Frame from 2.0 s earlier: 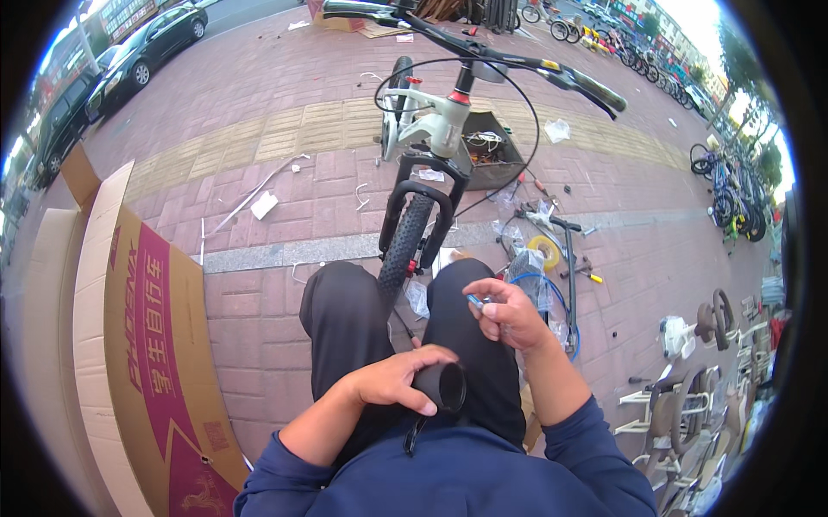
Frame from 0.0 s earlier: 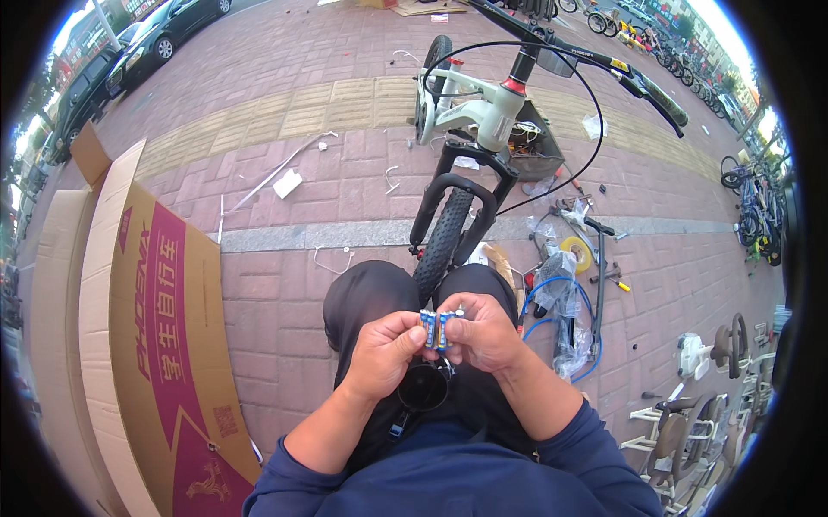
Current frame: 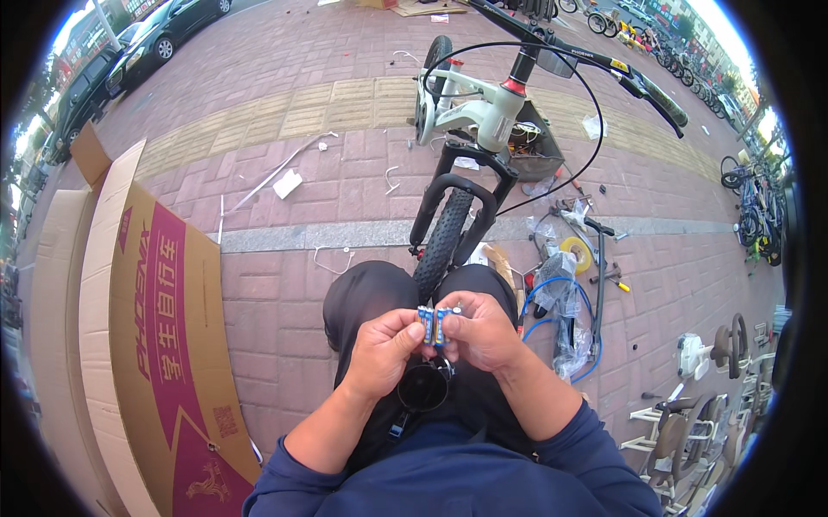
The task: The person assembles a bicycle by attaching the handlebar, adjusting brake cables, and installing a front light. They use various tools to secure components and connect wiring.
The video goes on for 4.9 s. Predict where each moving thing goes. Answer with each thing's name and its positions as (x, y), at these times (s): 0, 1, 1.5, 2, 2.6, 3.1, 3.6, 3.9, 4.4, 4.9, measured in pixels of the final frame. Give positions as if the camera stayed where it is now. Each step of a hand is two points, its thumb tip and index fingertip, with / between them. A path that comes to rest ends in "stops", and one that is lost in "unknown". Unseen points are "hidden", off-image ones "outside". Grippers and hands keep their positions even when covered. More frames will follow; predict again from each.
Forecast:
black headlight housing with bracket: (422, 386) (422, 386) (429, 384) (423, 388) (390, 383) (397, 372) (397, 424) (404, 428) stops
chrome headlight lens with battery holder: (444, 367) (444, 367) (444, 367) (444, 367) (429, 378) (429, 315) (421, 332) (411, 354) (408, 337) (414, 340)
blue and gold battery: (440, 327) (497, 262) hidden hidden hidden hidden hidden hidden (447, 320) (445, 325)
blue and gold battery: (428, 326) hidden hidden hidden hidden hidden hidden hidden (461, 319) (459, 313)
blue and gold battery: (422, 321) hidden hidden hidden hidden hidden hidden hidden (476, 320) (475, 318)
left hand: (422, 325)/(433, 318) (441, 308)/(445, 299) (435, 395)/(429, 357) (419, 368)/(426, 360) (366, 367)/(392, 353) (371, 337)/(393, 332) (424, 385)/(437, 368) (414, 378)/(409, 317) (430, 363)/(406, 308) (434, 365)/(411, 312)
right hand: (446, 319)/(436, 313) (510, 265)/(504, 257) (518, 274)/(513, 274) (517, 293)/(511, 292) (435, 395)/(438, 366) (432, 336)/(432, 288) (427, 353)/(426, 308) (430, 366)/(421, 323) (449, 326)/(440, 318) (447, 324)/(444, 313)

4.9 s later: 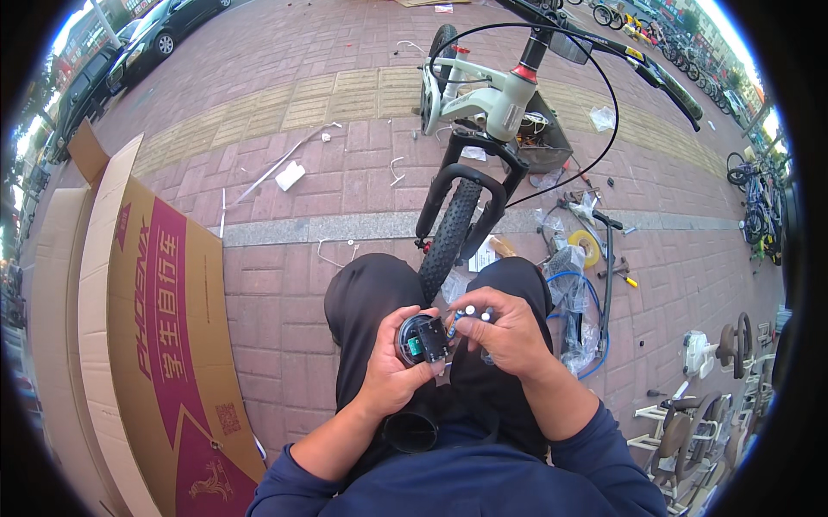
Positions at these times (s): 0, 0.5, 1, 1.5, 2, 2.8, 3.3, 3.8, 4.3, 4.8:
blue and gold battery: (454, 323) (439, 334) (448, 328) (449, 344) (450, 344) (439, 358) (442, 343) stops
blue and gold battery: (470, 311) (467, 332) (469, 336) (458, 325) (455, 322) (456, 331) (457, 337) (454, 334) (440, 348) (436, 344)
blue and gold battery: (486, 317) (480, 339) (485, 341) (476, 329) (473, 323) (477, 334) (479, 341) (471, 338) hidden hidden
right hand: (457, 323)/(453, 311) (451, 340)/(453, 324) (457, 338)/(462, 324) (459, 335)/(455, 321) (454, 333)/(453, 319) (448, 370)/(438, 332) (458, 350)/(455, 328) (455, 344)/(457, 323) (448, 357)/(459, 358) (437, 359)/(457, 359)

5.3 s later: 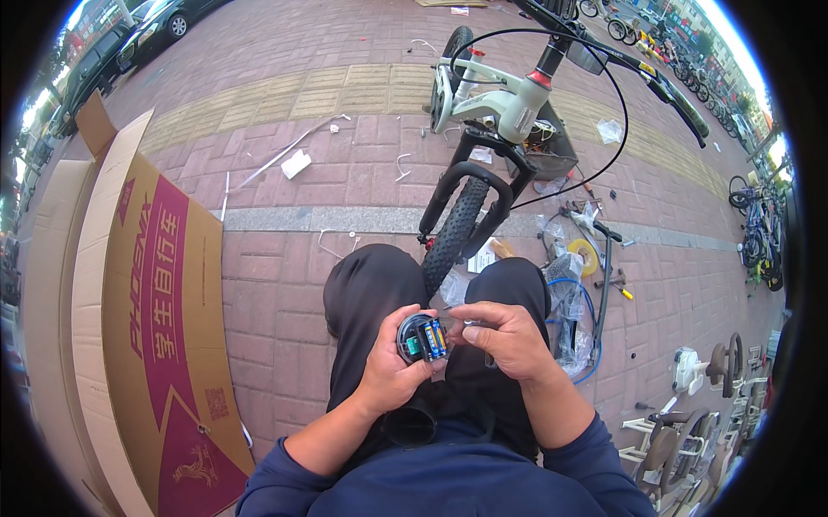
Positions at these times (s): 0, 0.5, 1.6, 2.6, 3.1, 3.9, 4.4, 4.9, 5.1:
chrome headlight lens with battery holder: (422, 339) (416, 340) (429, 359) (420, 370) (381, 384) (394, 378) (428, 378) (428, 367) (428, 367)
blue and gold battery: (440, 337) (433, 337) (437, 378) (427, 379) (390, 393) (404, 380) (435, 384) (432, 375) (432, 375)
blue and gold battery: (431, 340) (423, 338) hidden (420, 377) (384, 393) (397, 382) (428, 385) (428, 380) (427, 377)
blue and gold battery: hidden (465, 331) (430, 349) hidden hidden hidden hidden (425, 336) (423, 339)
clear plastic battery wrapper: hidden (466, 324) hidden hidden hidden hidden hidden (426, 333) (424, 336)
left hand: (441, 363)/(419, 308) (438, 364)/(419, 308) (444, 353)/(447, 338) (416, 350)/(430, 336) (383, 382)/(394, 363) (391, 358)/(406, 350) (430, 352)/(442, 346) (429, 349)/(433, 336) (428, 348)/(434, 336)
right hand: (466, 331)/(452, 316) (465, 322)/(460, 308) (449, 351)/(446, 337) (469, 327)/(465, 324) (450, 341)/(452, 341) (460, 348)/(452, 346) (449, 352)/(440, 342) (427, 347)/(434, 333) (434, 340)/(434, 334)

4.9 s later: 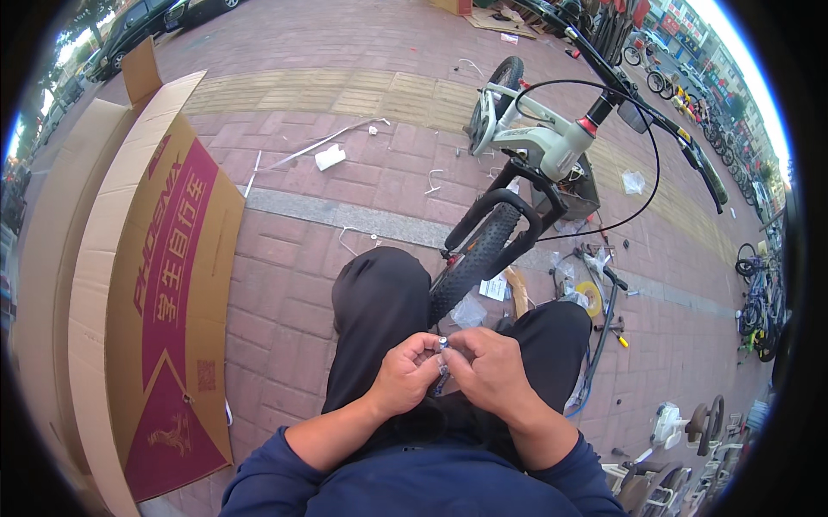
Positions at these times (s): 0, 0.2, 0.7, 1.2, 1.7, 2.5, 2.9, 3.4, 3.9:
blue and gold battery: (442, 345) (441, 347) (438, 343) (439, 352) (441, 361) (440, 370) (436, 371) (433, 375) hidden
clear plastic battery wrapper: (444, 343) (442, 345) (444, 343) (465, 340) (393, 297) stops
left hand: (443, 358)/(448, 347) (443, 357)/(450, 347) (438, 350)/(446, 345) (436, 345)/(449, 349) (399, 320)/(440, 319) (394, 320)/(440, 319) (393, 320)/(437, 320) (396, 322)/(437, 322) (399, 336)/(441, 321)
right hand: (445, 356)/(453, 343) (452, 349)/(452, 344) (452, 352)/(454, 340) (465, 344)/(471, 333) (456, 373)/(445, 357) (451, 369)/(449, 348) (436, 367)/(442, 348) (426, 392)/(435, 358) (437, 368)/(446, 330)

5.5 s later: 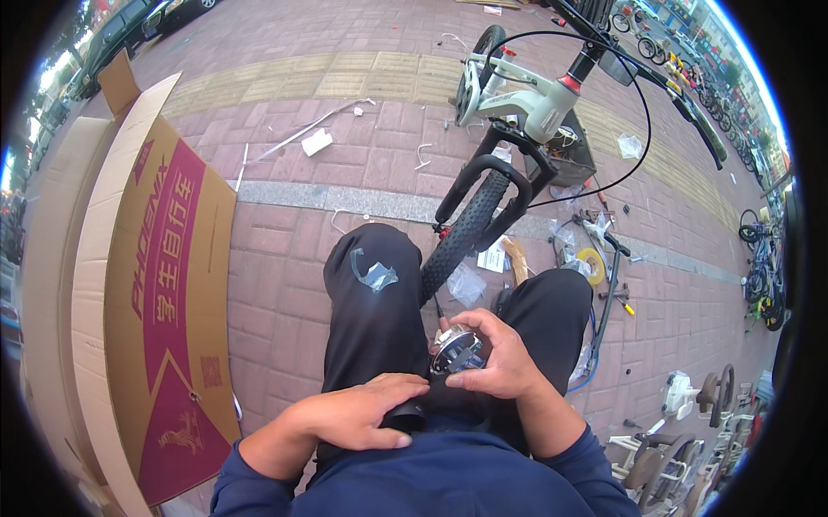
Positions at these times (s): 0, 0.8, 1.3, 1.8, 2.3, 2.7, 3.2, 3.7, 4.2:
black headlight housing with bracket: (405, 414) (391, 347) (402, 347) (403, 351) (404, 353) (400, 349) (417, 342) (420, 358) (425, 327)
chrome headlight lens with battery holder: (455, 350) (428, 334) (438, 341) (437, 344) (434, 346) (426, 339) (442, 323) (443, 346) (463, 321)
left hand: (407, 438)/(427, 386) (421, 373)/(399, 306) (426, 376)/(412, 310) (424, 376)/(414, 312) (431, 381)/(422, 312) (414, 354)/(423, 330) (399, 301)/(450, 324) (407, 314)/(450, 338) (439, 367)/(429, 292)
right hand: (446, 383)/(455, 325) (438, 360)/(432, 295) (440, 376)/(433, 307) (436, 379)/(431, 310) (433, 385)/(429, 312) (437, 380)/(424, 308) (456, 364)/(438, 297) (446, 384)/(434, 322) (464, 360)/(454, 288)

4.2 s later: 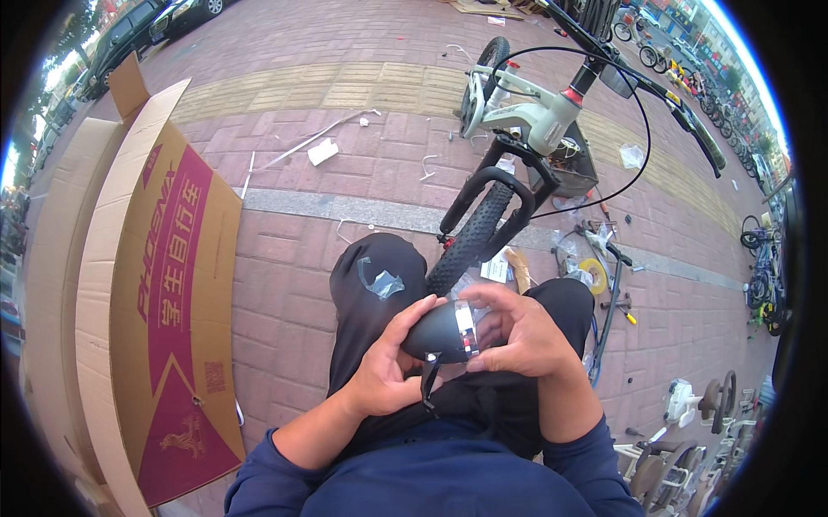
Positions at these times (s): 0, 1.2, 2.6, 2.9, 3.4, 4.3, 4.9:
black headlight housing with bracket: (432, 333) (459, 307) (364, 122) (349, 131) (372, 111) (397, 113) (418, 111)
chrome headlight lens with battery holder: (468, 328) (491, 314) (399, 127) (383, 136) (402, 118) (420, 126) (439, 128)
left hand: (445, 372)/(437, 301) (430, 339)/(446, 321) (342, 142)/(365, 151) (326, 150)/(354, 155) (351, 133)/(372, 139) (377, 128)/(397, 136) (399, 130)/(412, 137)
right hand: (470, 367)/(460, 297) (485, 344)/(494, 286) (420, 354)/(414, 346) (420, 372)/(418, 369) (461, 341)/(464, 342) (455, 376)/(459, 377) (570, 338)/(572, 335)

